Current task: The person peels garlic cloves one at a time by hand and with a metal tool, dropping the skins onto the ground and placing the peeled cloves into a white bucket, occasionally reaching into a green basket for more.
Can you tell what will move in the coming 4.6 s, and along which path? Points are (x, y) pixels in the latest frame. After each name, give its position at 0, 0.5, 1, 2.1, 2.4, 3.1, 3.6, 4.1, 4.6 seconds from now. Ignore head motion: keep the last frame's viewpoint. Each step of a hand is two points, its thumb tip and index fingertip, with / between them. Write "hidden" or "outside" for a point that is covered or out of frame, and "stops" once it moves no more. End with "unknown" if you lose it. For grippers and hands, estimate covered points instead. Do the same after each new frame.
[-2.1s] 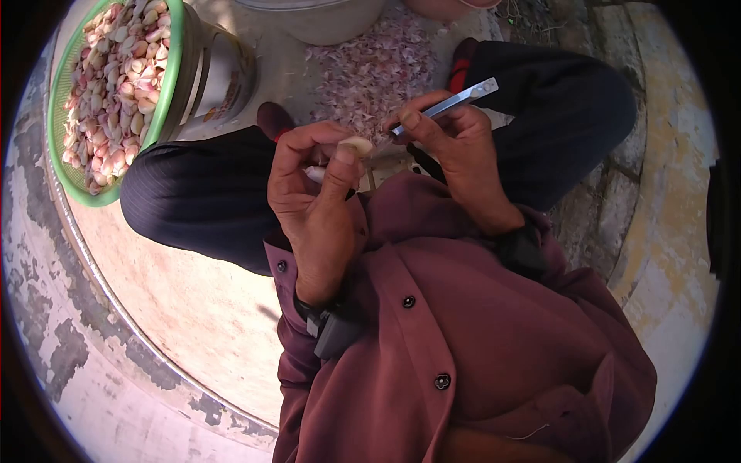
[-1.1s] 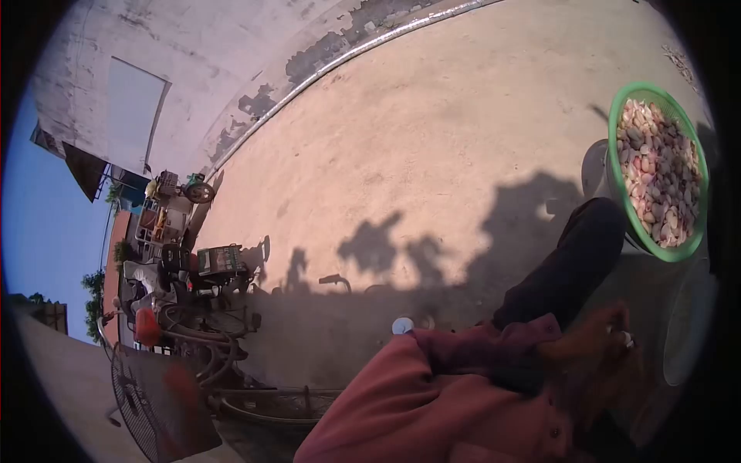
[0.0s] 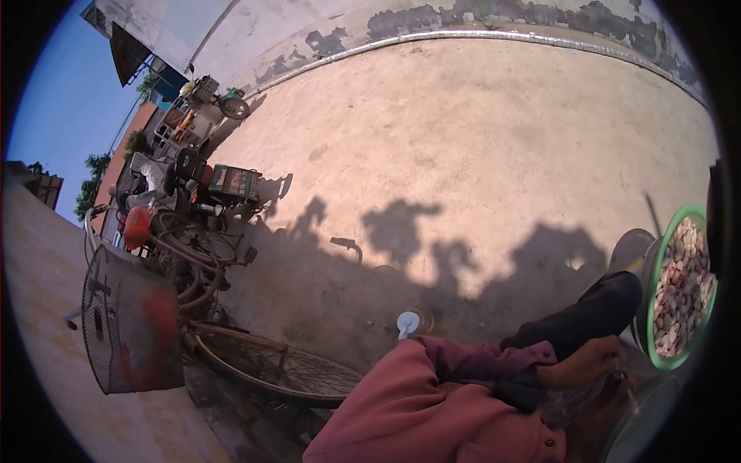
metal tweezers: hidden hidden (615, 435) outside outside outside outside outside outside
left hand: (618, 362)/(619, 362) (615, 361)/(612, 365) (618, 402)/(607, 406) (584, 455)/(577, 458) (583, 455)/(576, 457) outside/(569, 462) (586, 455)/(582, 458) unknown

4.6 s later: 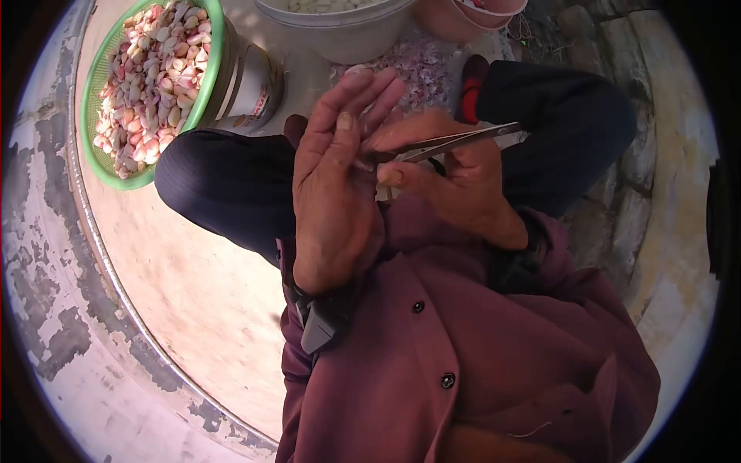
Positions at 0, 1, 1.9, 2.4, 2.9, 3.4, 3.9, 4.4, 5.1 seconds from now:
metal tweezers: (449, 142) (474, 112) (475, 116) (459, 127) (492, 111) (467, 129) (460, 125) (442, 119) (428, 107)
slender garlic clove: hidden (401, 128) (382, 145) (389, 147) (397, 149) (417, 160) (389, 147) outside hidden
left hand: (342, 108)/(363, 73) (325, 139)/(354, 146) (381, 154)/(376, 131) (392, 159)/(389, 123) (398, 162)/(389, 142) (426, 172)/(410, 149) (381, 140)/(387, 130) outside (201, 34)/(194, 9)
right hand: (387, 180)/(384, 150) (451, 116)/(436, 114) (442, 120)/(434, 116) (410, 151)/(407, 140) (469, 105)/(458, 105) (455, 131)/(441, 133) (442, 133)/(430, 140) (422, 128)/(418, 135) (409, 118)/(408, 123)

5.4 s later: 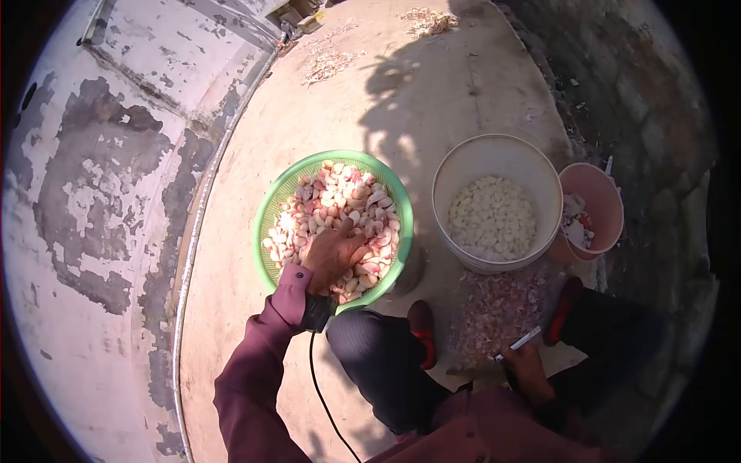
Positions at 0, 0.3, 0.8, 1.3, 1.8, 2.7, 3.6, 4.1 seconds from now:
metal tweezers: (519, 343) (521, 344) (522, 345) (554, 369) (553, 365) (540, 374) (542, 361) (545, 361)
garlic clove: hidden hidden hidden (503, 347) (509, 370) (497, 361) (495, 366) (492, 367)
left hand: (364, 251)/(365, 240) (310, 219)/(312, 216) (280, 214)/(289, 210) (496, 345)/(501, 350) (503, 364)/(510, 367) (491, 356)/(504, 366) (499, 370)/(501, 365) (496, 371)/(497, 361)
right hand: (505, 351)/(502, 353) (505, 350)/(502, 354) (506, 351)/(500, 356) (518, 377)/(524, 359) (516, 369)/(522, 354) (509, 383)/(513, 367) (522, 365)/(517, 362) (520, 368)/(521, 356)

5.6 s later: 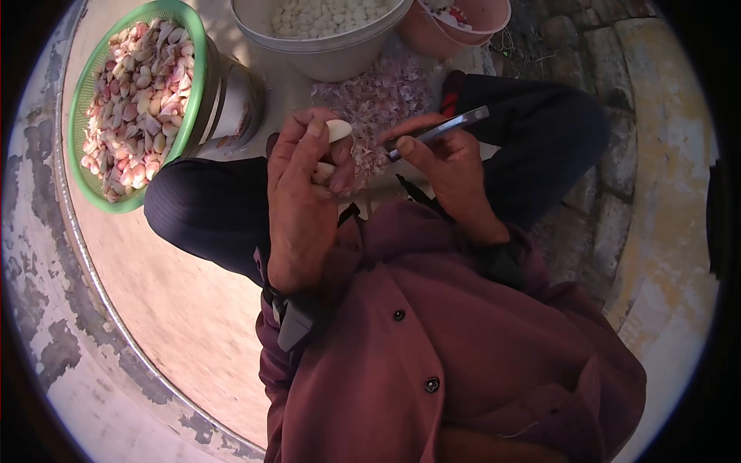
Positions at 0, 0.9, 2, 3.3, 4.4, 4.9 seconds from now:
metal tweezers: (440, 131) (419, 157) (438, 125) (428, 133) (447, 142) (446, 137)
garlic clove: (323, 171) (345, 182) (339, 167) (357, 171) (373, 165) (376, 168)
left hand: (310, 120)/(335, 116) (334, 168)/(348, 182) (355, 175)/(344, 157) (361, 172)/(361, 162) (362, 165)/(361, 158) (375, 166)/(381, 152)
right hand: (400, 146)/(393, 139) (372, 193)/(366, 170) (414, 130)/(402, 131) (396, 149)/(387, 149) (406, 156)/(401, 148) (408, 146)/(402, 139)

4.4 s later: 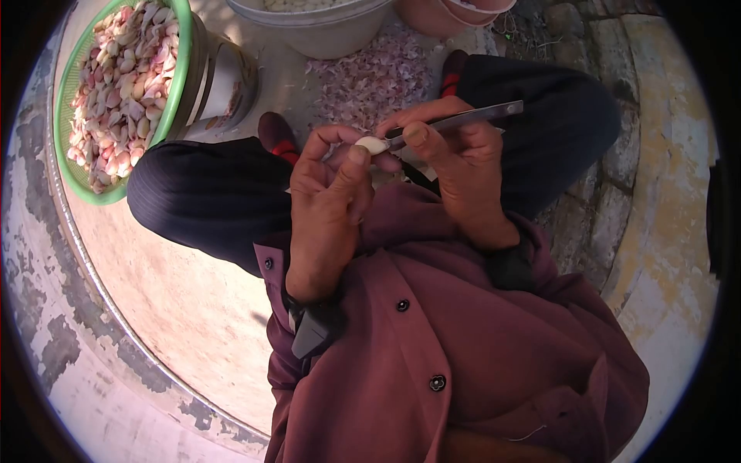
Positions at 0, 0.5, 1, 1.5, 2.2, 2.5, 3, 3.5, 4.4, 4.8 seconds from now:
metal tweezers: (456, 122) (454, 117) (471, 101) (456, 105) (440, 133) (444, 134) (452, 142) (455, 121) (436, 133) (433, 129)
garlic clove: (370, 146) (375, 149) outside hidden hidden hidden hidden hidden hidden hidden
garlic clove: hidden hidden hidden (315, 92) (353, 153) (364, 154) (368, 164) (368, 162) (360, 166) (361, 166)
left hand: (359, 145)/(358, 137) (373, 147)/(380, 131) outside (313, 93)/(315, 72) (345, 158)/(353, 132) (352, 159)/(357, 139) (356, 161)/(365, 146) (355, 164)/(352, 146) (371, 172)/(358, 154) (376, 172)/(354, 149)
right hand: (409, 137)/(403, 127) (411, 125)/(404, 117) (434, 103)/(427, 98) (424, 109)/(417, 109) (391, 159)/(385, 137) (393, 160)/(387, 138) (396, 172)/(394, 151) (436, 123)/(417, 127) (387, 163)/(383, 149) (408, 142)/(398, 147)

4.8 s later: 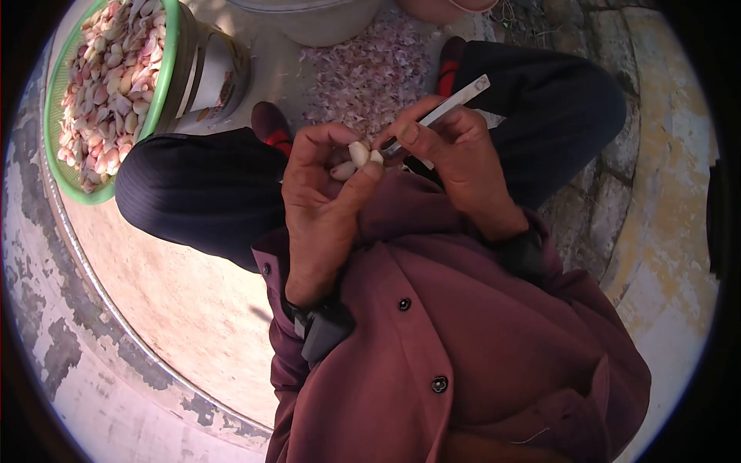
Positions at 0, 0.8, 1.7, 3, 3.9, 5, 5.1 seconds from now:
metal tweezers: (437, 113) (413, 128) hidden (414, 123) (434, 128) (436, 140) (438, 138)
garlic clove: (343, 171) hidden (339, 136) (356, 151) (370, 163) (363, 146) (363, 148)
left hand: (374, 160)/(351, 136) (359, 143)/(343, 133) (329, 140)/(332, 123) (331, 133)/(347, 145) (356, 140)/(364, 149) (350, 141)/(351, 133) (350, 142)/(351, 133)
right hand: (409, 128)/(398, 134) (370, 164)/(361, 132) unknown

